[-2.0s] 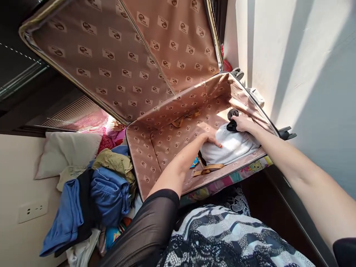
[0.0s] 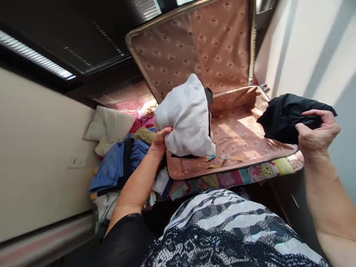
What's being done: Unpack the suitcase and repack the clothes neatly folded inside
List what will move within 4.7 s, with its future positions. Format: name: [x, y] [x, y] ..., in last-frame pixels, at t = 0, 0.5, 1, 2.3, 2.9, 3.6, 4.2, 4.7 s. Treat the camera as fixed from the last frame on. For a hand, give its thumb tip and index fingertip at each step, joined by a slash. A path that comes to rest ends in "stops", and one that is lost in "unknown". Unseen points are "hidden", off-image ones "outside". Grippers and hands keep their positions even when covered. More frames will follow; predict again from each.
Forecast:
small black bundled garment: [292, 117] [185, 138] [85, 158] [100, 163] [9, 189] [99, 202] [102, 207] [102, 207]
light grey folded shorts: [186, 119] [103, 162] [106, 172] [116, 165] [116, 165] [116, 165] [109, 162] [92, 161]
black folded shorts: [209, 100] [134, 177] [134, 178] [122, 185] stops
left hand: [174, 126]/[175, 124] [101, 170]/[101, 169] [97, 180]/[87, 186] [105, 174]/[104, 160] [20, 200]/[11, 194] [124, 202]/[109, 199] [116, 191]/[113, 175] [83, 187]/[90, 173]

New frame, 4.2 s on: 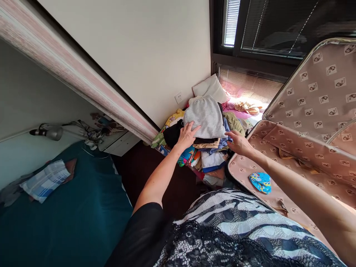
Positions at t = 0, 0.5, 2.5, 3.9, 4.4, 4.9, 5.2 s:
light grey folded shorts: [205, 117] [202, 108] [252, 161] [250, 168] stops
small bright blue patterned cloth: [260, 182] [260, 182] [260, 182] [285, 185] [224, 162] [213, 159] [214, 159]
left hand: [193, 137]/[200, 127] [189, 118]/[196, 114] [238, 172]/[236, 173] [260, 188]/[262, 176] [228, 160]/[229, 158] [213, 161]/[209, 151] [212, 163]/[210, 154]
right hand: [227, 141]/[222, 135] [210, 126]/[204, 115] unknown

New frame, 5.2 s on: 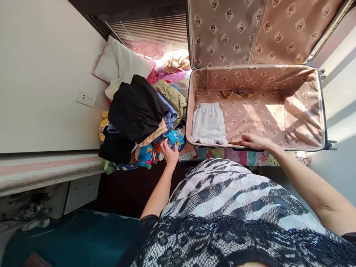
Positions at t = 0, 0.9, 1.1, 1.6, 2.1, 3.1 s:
left hand: [175, 145]/[168, 138] [231, 148]/[235, 148] [231, 147]/[235, 147] [231, 147]/[236, 147] [230, 147]/[234, 148] [117, 125]/[116, 122]
right hand: [240, 145]/[244, 144] [250, 148]/[248, 151] [250, 147]/[248, 151] [249, 153]/[244, 155] [248, 150]/[245, 151] [168, 108]/[172, 107]

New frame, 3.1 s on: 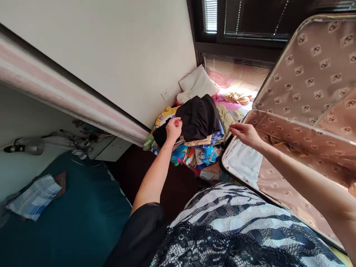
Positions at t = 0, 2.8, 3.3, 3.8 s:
black folded shorts: [199, 117] [199, 118] [258, 110] [295, 187]
left hand: [180, 122]/[181, 119] [192, 114]/[187, 101] [240, 112]/[233, 101] [292, 195]/[286, 186]
right hand: [228, 129]/[227, 129] [208, 113]/[207, 110] [270, 113]/[270, 97] [319, 189]/[302, 177]

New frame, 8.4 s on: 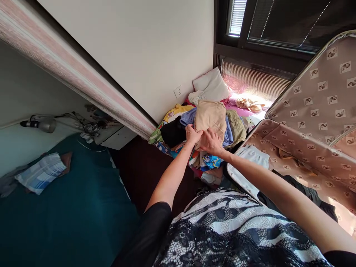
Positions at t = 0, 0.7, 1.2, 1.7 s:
beige folded shorts: [210, 121] [213, 120] [212, 129] [269, 131]
left hand: [201, 131]/[194, 125] [213, 124]/[207, 122] [210, 129]/[209, 126] [261, 137]/[266, 129]
right hand: [201, 145]/[204, 130] [208, 154]/[210, 129] [224, 134]/[231, 130] [298, 159]/[289, 146]

